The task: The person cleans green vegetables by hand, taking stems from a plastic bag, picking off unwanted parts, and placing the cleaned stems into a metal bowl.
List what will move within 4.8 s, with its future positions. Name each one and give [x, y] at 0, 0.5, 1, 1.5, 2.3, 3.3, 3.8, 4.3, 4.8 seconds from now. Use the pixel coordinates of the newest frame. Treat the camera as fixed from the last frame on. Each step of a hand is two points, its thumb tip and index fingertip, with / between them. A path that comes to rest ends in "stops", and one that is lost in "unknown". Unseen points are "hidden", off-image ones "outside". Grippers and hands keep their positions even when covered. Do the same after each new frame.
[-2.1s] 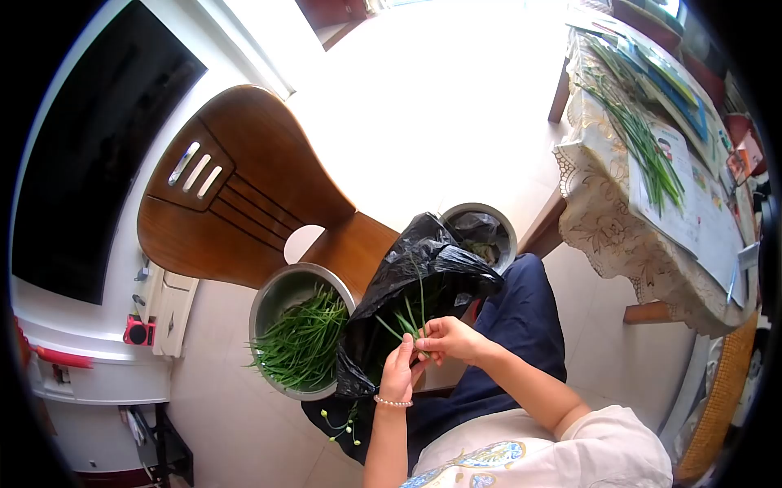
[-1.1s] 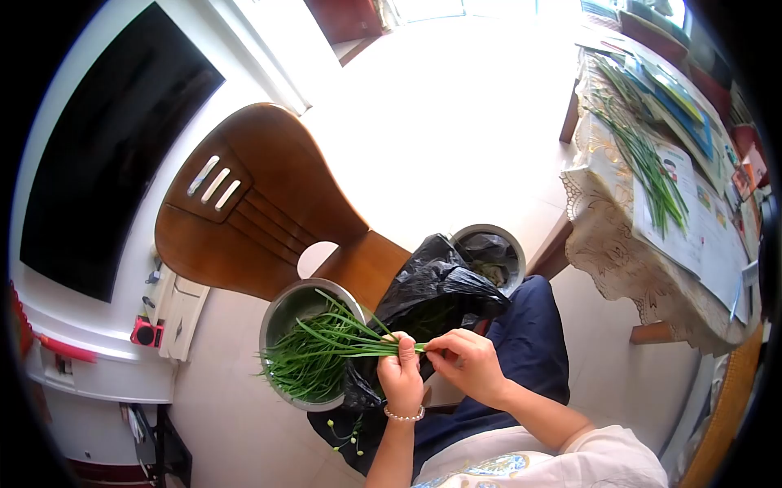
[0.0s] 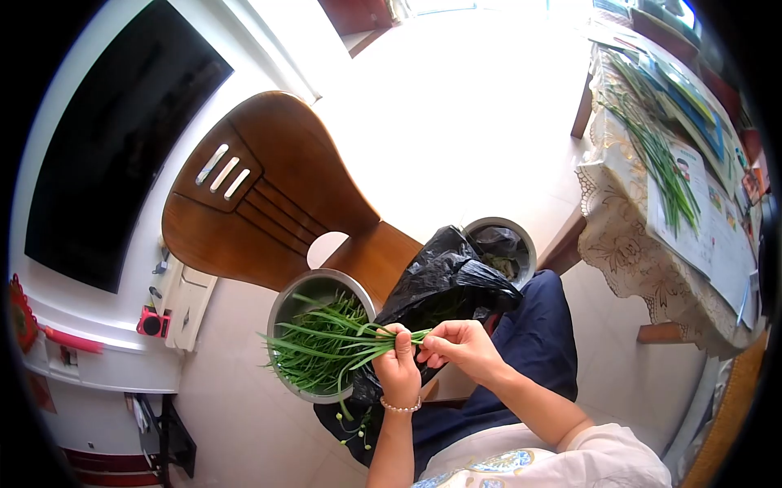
bunch of long green chives: [357, 343] [336, 349] [344, 344] [352, 337] [345, 345] [359, 338] [385, 306] [329, 354] [308, 343]
left hand: [404, 330]/[408, 336] [365, 329]/[377, 334] [380, 328]/[391, 335] [391, 327]/[401, 333] [377, 334]/[391, 345] [331, 338]/[343, 336] [395, 362]/[397, 341] [366, 360]/[378, 357] [347, 353]/[356, 337]
right hand: [428, 338]/[423, 344] [447, 333]/[443, 338] [419, 345]/[418, 334] [445, 319]/[447, 316] [526, 235]/[526, 229] [435, 333]/[430, 331] [433, 330]/[424, 326] [418, 348]/[413, 353] [439, 330]/[430, 333]

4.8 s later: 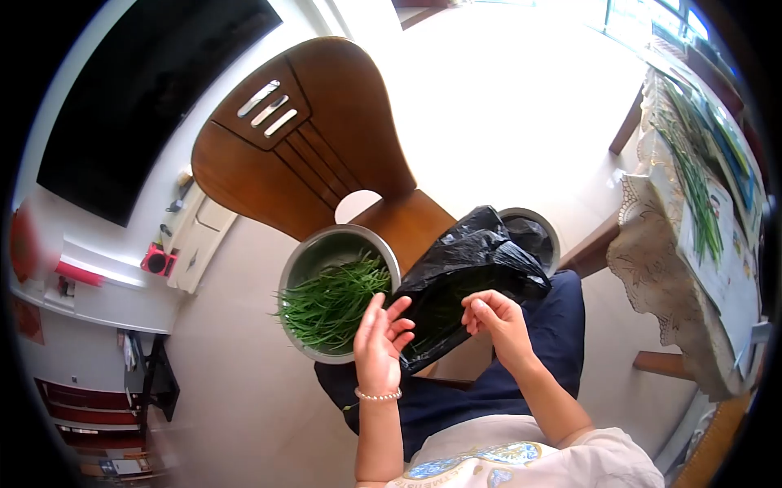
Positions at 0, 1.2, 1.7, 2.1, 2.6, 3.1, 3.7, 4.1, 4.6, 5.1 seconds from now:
small sprig of green chives: hidden hidden [459, 278] [459, 283] [477, 301] [453, 330] [440, 349] hidden hidden hidden
left hand: [378, 310]/[387, 296] [464, 319]/[469, 314] [460, 308]/[469, 303] [465, 311]/[471, 309] [472, 321]/[460, 317] [468, 345]/[473, 346] [464, 351]/[462, 354] [457, 357]/[460, 360] unknown
right hand: [476, 301]/[465, 304] [489, 280]/[485, 276] [473, 290]/[469, 287] [471, 302]/[469, 298] [483, 330]/[484, 330] [471, 356]/[471, 360] [470, 353]/[468, 366] [474, 360]/[480, 370] unknown

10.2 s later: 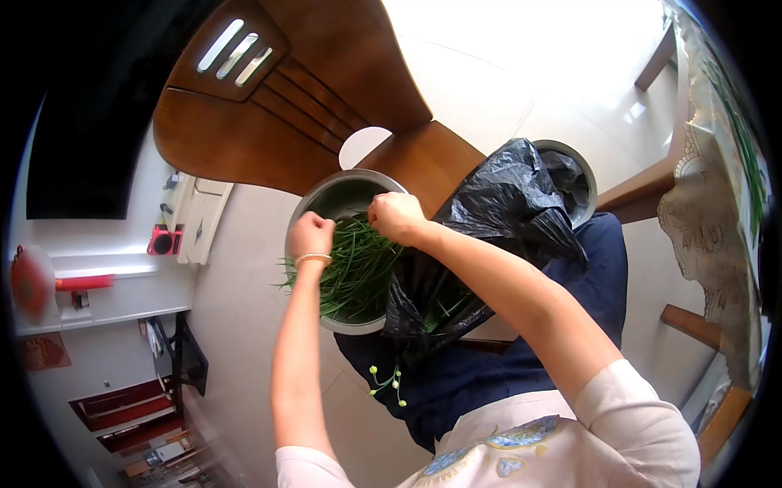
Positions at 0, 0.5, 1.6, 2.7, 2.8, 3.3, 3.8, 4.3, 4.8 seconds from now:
thin green chive stem: hidden hidden hidden [442, 277] [449, 274] [473, 275] [456, 285] [477, 281] [477, 271]
left hand: [328, 222]/[322, 227] [331, 198]/[332, 206] [520, 271]/[520, 268] [484, 297]/[488, 292] [484, 298]/[488, 291] [498, 295]/[501, 295] [487, 299]/[491, 295] [494, 295]/[498, 290] [491, 277]/[490, 277]
right hand: [377, 226]/[379, 224] [479, 253]/[484, 251] [528, 271]/[525, 264] [520, 273]/[516, 266] [513, 268]/[511, 262] [516, 272]/[522, 256] [501, 279]/[509, 263] [512, 264]/[514, 259] [509, 263]/[508, 255]

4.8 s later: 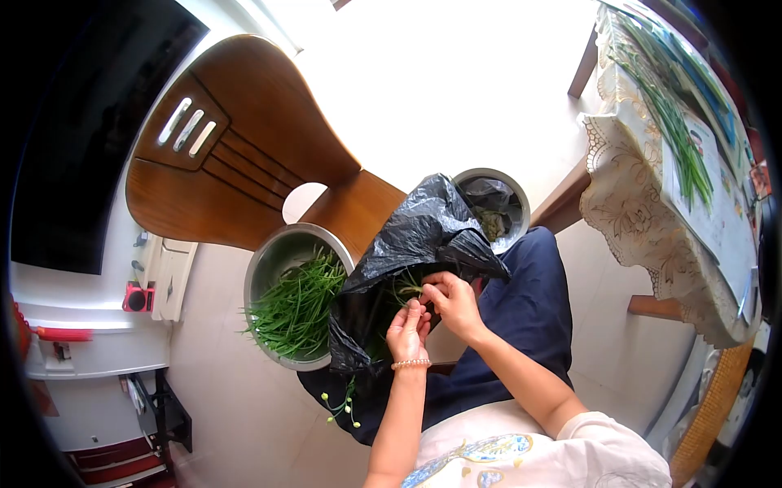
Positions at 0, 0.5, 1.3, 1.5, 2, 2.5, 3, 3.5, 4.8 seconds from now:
thin green chive stem: [401, 299] [378, 300] [361, 315] [363, 322] [364, 342] [362, 333] [370, 314] [418, 297] [414, 305]
green chive stem with withered leaf: [411, 289] [401, 280] [365, 307] [366, 315] [368, 335] [367, 326] [382, 306] [425, 291] [423, 292]
single long green chive leaf: hidden hidden [392, 290] [396, 294] [435, 291] [486, 306] [552, 213] hidden hidden
left hand: [413, 302]/[415, 303] [396, 309]/[404, 306] [383, 321]/[387, 318] [386, 329]/[390, 326] [399, 351]/[404, 347] [400, 345]/[405, 341] [405, 337]/[410, 331] [429, 324]/[430, 319] [419, 340]/[423, 336]
right hand: [427, 287]/[427, 280] [422, 280]/[414, 273] [405, 319]/[401, 313] [410, 315]/[406, 314] [415, 341]/[413, 340] [419, 335]/[420, 327] [518, 226]/[519, 217] [461, 312]/[456, 294] [471, 234]/[462, 216]

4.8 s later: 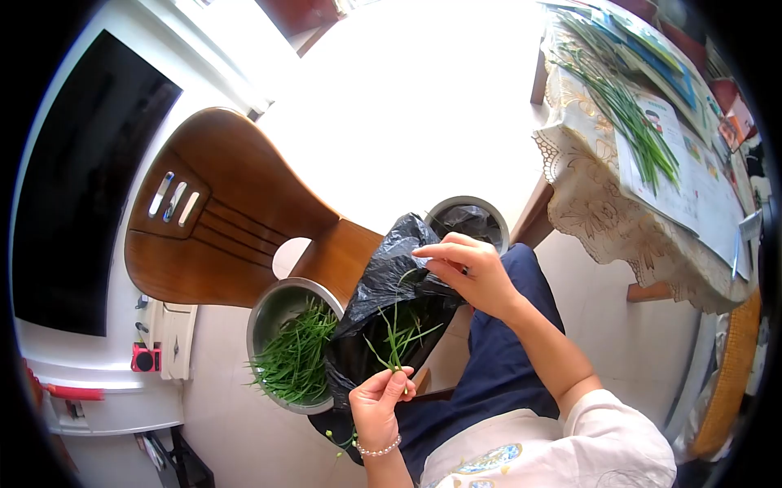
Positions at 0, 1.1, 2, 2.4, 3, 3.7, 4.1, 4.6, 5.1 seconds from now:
right hand: [432, 272]/[419, 257] [415, 326]/[400, 319] [413, 327]/[404, 315] [422, 334]/[419, 327] [430, 334]/[419, 328] [471, 237]/[467, 228] [443, 305]/[438, 300] [424, 280]/[418, 266] [431, 286]/[423, 278]

